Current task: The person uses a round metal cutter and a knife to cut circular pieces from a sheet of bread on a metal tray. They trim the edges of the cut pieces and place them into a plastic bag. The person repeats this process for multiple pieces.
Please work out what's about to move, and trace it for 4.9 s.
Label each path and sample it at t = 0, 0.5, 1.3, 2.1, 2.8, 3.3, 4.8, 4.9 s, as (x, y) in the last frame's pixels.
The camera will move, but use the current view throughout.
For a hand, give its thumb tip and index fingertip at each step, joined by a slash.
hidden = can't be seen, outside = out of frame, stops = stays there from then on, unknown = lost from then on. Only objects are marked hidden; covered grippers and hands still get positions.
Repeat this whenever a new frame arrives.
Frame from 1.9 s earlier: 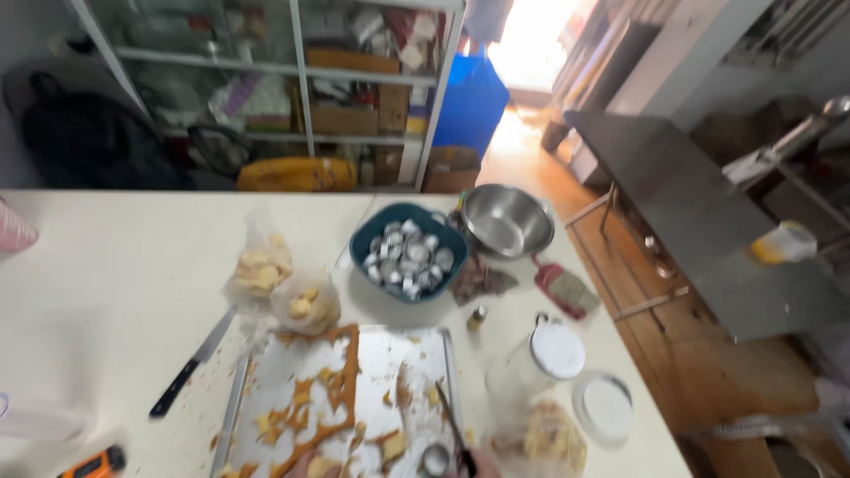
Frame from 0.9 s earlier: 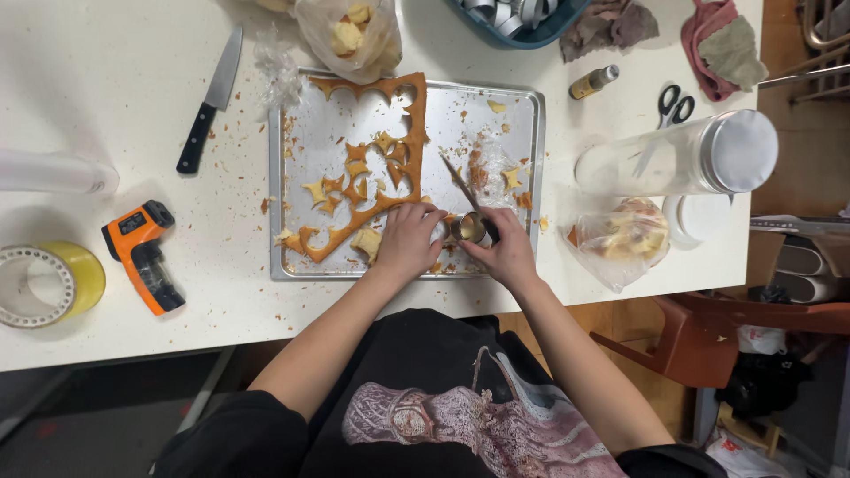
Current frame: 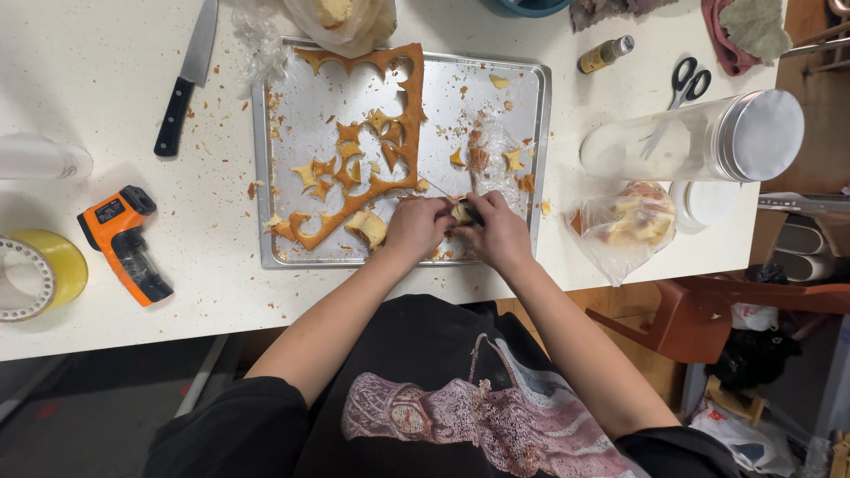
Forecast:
slim black-handled knife with rounded tip: (456, 200) (464, 201) (493, 196) (568, 231) (558, 232) (548, 233) (549, 201) (559, 195)
round metal cutter: (462, 212) (461, 209) (481, 220) (533, 239) (522, 242) (515, 243) (500, 246) (513, 237)
small yellow bread piece: (460, 212) (462, 208) (464, 231) (433, 205) (410, 198) (403, 181) (461, 204) (469, 208)
left hand: (454, 218)/(456, 206) (437, 211)/(438, 195) (460, 211)/(474, 209) (438, 204)/(447, 186) (404, 185)/(423, 171) (411, 190)/(427, 165) (460, 219)/(456, 196) (471, 218)/(466, 202)
right hand: (457, 231)/(470, 197) (457, 228)/(471, 196) (492, 231)/(486, 221) (551, 243)/(536, 255) (540, 246)/(529, 260) (532, 247)/(520, 261) (497, 260)/(516, 233) (507, 250)/(526, 229)

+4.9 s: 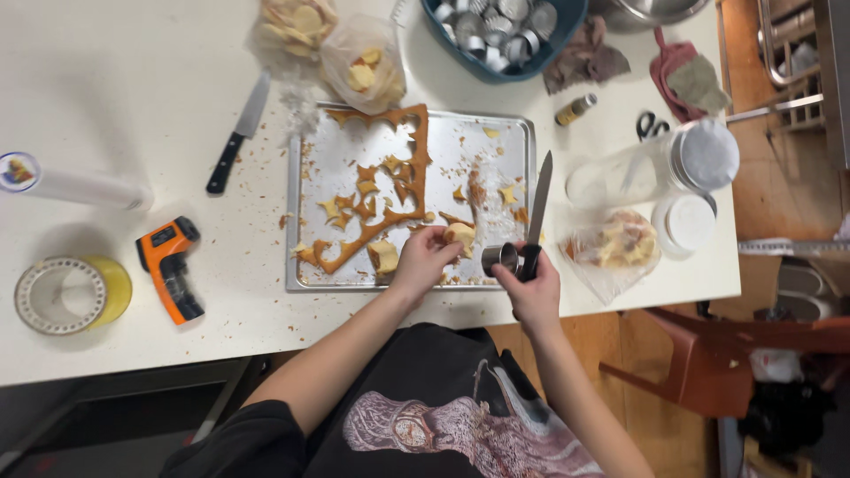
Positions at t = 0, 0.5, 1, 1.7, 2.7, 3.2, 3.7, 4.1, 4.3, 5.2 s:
slim black-handled knife with rounded tip: (537, 219) (506, 232) (489, 233) (559, 260) (529, 259) (512, 245) (513, 246) (513, 251) (509, 251) (442, 139)
round metal cutter: (499, 259) (498, 262) (488, 254) (522, 275) (495, 275) (478, 260) (480, 260) (481, 264) (475, 265) (411, 149)
clear plastic bag of bread rounds: (363, 65) (363, 65) (363, 65) (363, 65) (363, 65) (375, 90) (372, 82) (371, 86) (373, 72) (367, 97)
small yellow bread piece: (460, 238) (472, 234) (472, 233) (431, 217) (343, 70) hidden hidden hidden hidden hidden
left hand: (460, 243)/(456, 231) (474, 243)/(462, 230) (472, 243)/(464, 227) (435, 221)/(433, 210) (360, 73)/(354, 60) (374, 62)/(370, 50) (368, 32)/(384, 31) (372, 49)/(383, 10) (367, 69)/(349, 8) (394, 156)/(367, 142)
right hand: (494, 270)/(510, 251) (483, 273)/(505, 252) (473, 265)/(493, 245) (518, 281)/(532, 271) (499, 278)/(506, 268) (482, 266)/(490, 255) (485, 264)/(491, 256) (484, 268)/(491, 259) (481, 270)/(486, 261) (425, 149)/(424, 153)

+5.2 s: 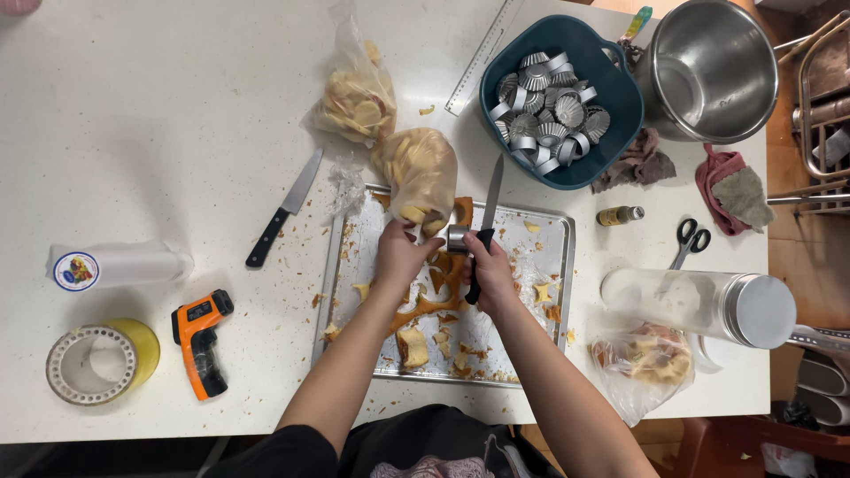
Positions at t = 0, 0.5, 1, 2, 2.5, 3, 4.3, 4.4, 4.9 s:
slim black-handled knife with rounded tip: (486, 228) (449, 182) (526, 216) (479, 178) (495, 173) (469, 254) (487, 177) (478, 168) (477, 149)
round metal cutter: (458, 239) (423, 228) (510, 251) (516, 273) stops
brown-topped bread round: hidden hidden (425, 228) (412, 238) (404, 244) stops
pale yellow bread round: hidden hidden hidden hidden (446, 246) (454, 245) (446, 190) (438, 182) (443, 172)
left hand: (439, 239)/(415, 221) (431, 236)/(423, 225) (422, 228)/(414, 218) (404, 210)/(381, 203) (403, 194)/(409, 203) (411, 171)/(418, 178) (407, 158)/(412, 176) (407, 157)/(413, 176) (414, 159)/(409, 186)
right hand: (469, 237)/(467, 238) (423, 234)/(438, 214) (495, 254)/(517, 234) (452, 206)/(459, 208) (468, 193)/(474, 194) (455, 266)/(461, 255) (446, 198)/(454, 189) (435, 192)/(442, 185) (437, 179)/(441, 173)

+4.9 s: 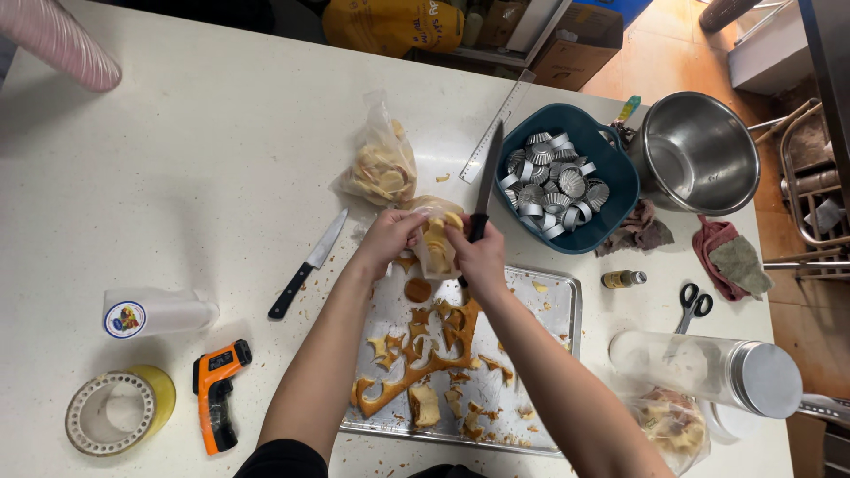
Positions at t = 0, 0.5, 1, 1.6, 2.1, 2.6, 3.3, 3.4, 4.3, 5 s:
slim black-handled knife with rounded tip: (482, 202) (475, 229) (491, 208) (495, 214) (510, 203) (566, 206) (587, 367) (585, 408) (600, 441) (605, 432)
clear plastic bag of bread rounds: (436, 234) (438, 236) (431, 220) (431, 225) (441, 220) (488, 210) (462, 223) stops
thick bread chunk with brown crust: (424, 405) (424, 405) (424, 405) (424, 405) (424, 405) (424, 405) (424, 405) (424, 405) (466, 439) (468, 445)
left hand: (425, 210)/(421, 234) (422, 203)/(411, 227) (391, 244)/(396, 249) (433, 294)/(420, 281) (419, 218)/(396, 217) (486, 160)/(486, 176) (410, 278)/(405, 263) (397, 314)/(395, 303) (465, 451)/(462, 421) (467, 441)/(460, 422)
right hand: (446, 228)/(450, 223) (445, 254)/(458, 241) (464, 231)/(469, 235) (467, 237)/(475, 239) (484, 222)/(493, 223) (537, 212)/(544, 219) (573, 377)/(567, 396) (573, 415)/(567, 431) (585, 475)/(603, 458) outside/(590, 472)

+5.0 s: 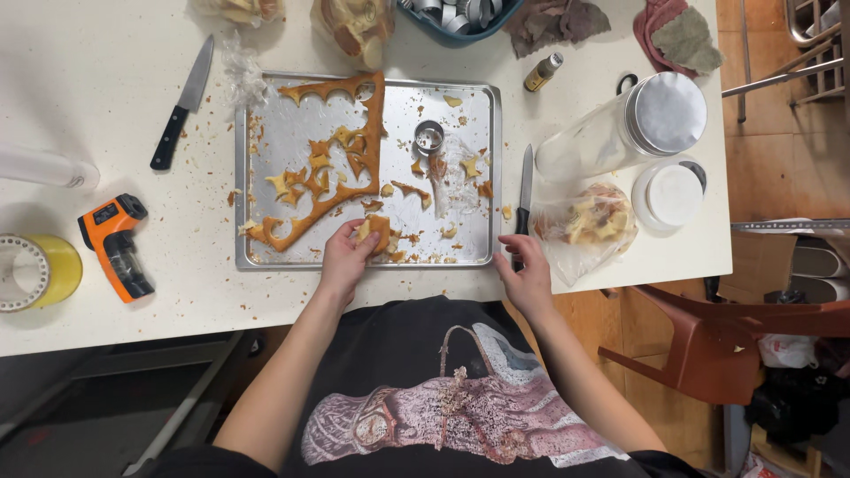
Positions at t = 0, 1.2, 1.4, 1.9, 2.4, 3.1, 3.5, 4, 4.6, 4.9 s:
round metal cutter: (428, 137) (428, 137) (428, 137) (422, 134) (416, 211) (428, 230) (397, 233) (405, 234) (436, 225) (430, 223)
thick bread chunk with brown crust: (373, 234) (388, 237) (392, 239) (389, 235) (388, 237) (384, 231) (376, 238) (376, 237) (382, 219) (385, 223)
left hand: (377, 233)/(372, 220) (393, 249)/(386, 217) (395, 252)/(392, 224) (392, 260)/(380, 222) (384, 257)/(368, 227) (378, 235)/(369, 218) (359, 238)/(357, 224) (378, 249)/(369, 228) (382, 219)/(374, 211) (386, 236)/(374, 210)
right hand: (496, 257)/(502, 240) (503, 252)/(506, 240) (508, 238)/(510, 229) (433, 165)/(443, 132) (402, 220)/(399, 184) (413, 250)/(414, 212) (387, 256)/(373, 220) (395, 258)/(388, 219) (425, 240)/(430, 203) (418, 240)/(423, 202)

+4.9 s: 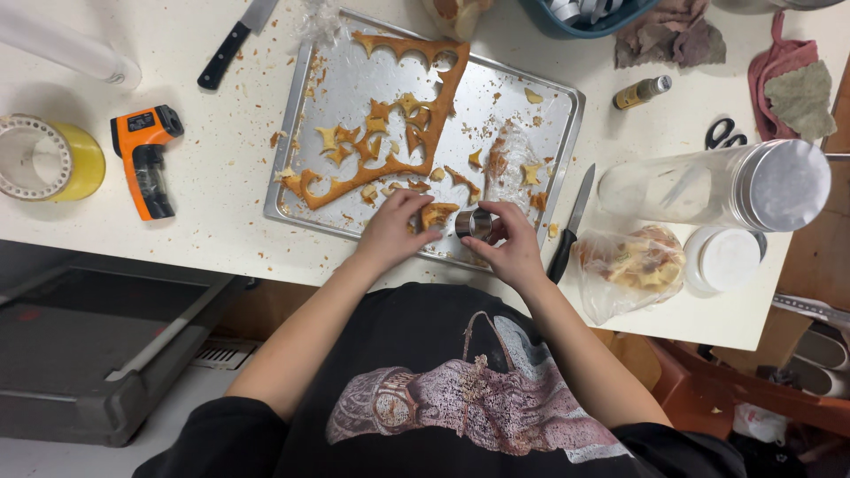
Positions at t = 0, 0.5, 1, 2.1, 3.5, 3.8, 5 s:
slim black-handled knife with rounded tip: (571, 226) (571, 226) (571, 226) (571, 226) (571, 226) (571, 226) (496, 221)
round metal cutter: (473, 223) (455, 223) (440, 211) (434, 215) (497, 235) (491, 237) hidden
thick bread chunk with brown crust: (437, 215) (440, 208) (435, 212) (432, 218) (431, 218) (422, 224) (410, 214)
left hand: (434, 228)/(429, 198) (431, 207)/(425, 198) (420, 206)/(422, 199) (430, 223)/(429, 200) (443, 235)/(437, 204) (415, 223)/(431, 213) (388, 171)/(421, 185)
right hand: (465, 242)/(481, 206) (447, 247)/(455, 205) (436, 234)/(441, 195) (431, 237)/(428, 202) (492, 236)/(504, 223) (481, 245)/(503, 217) (468, 304)/(467, 285)

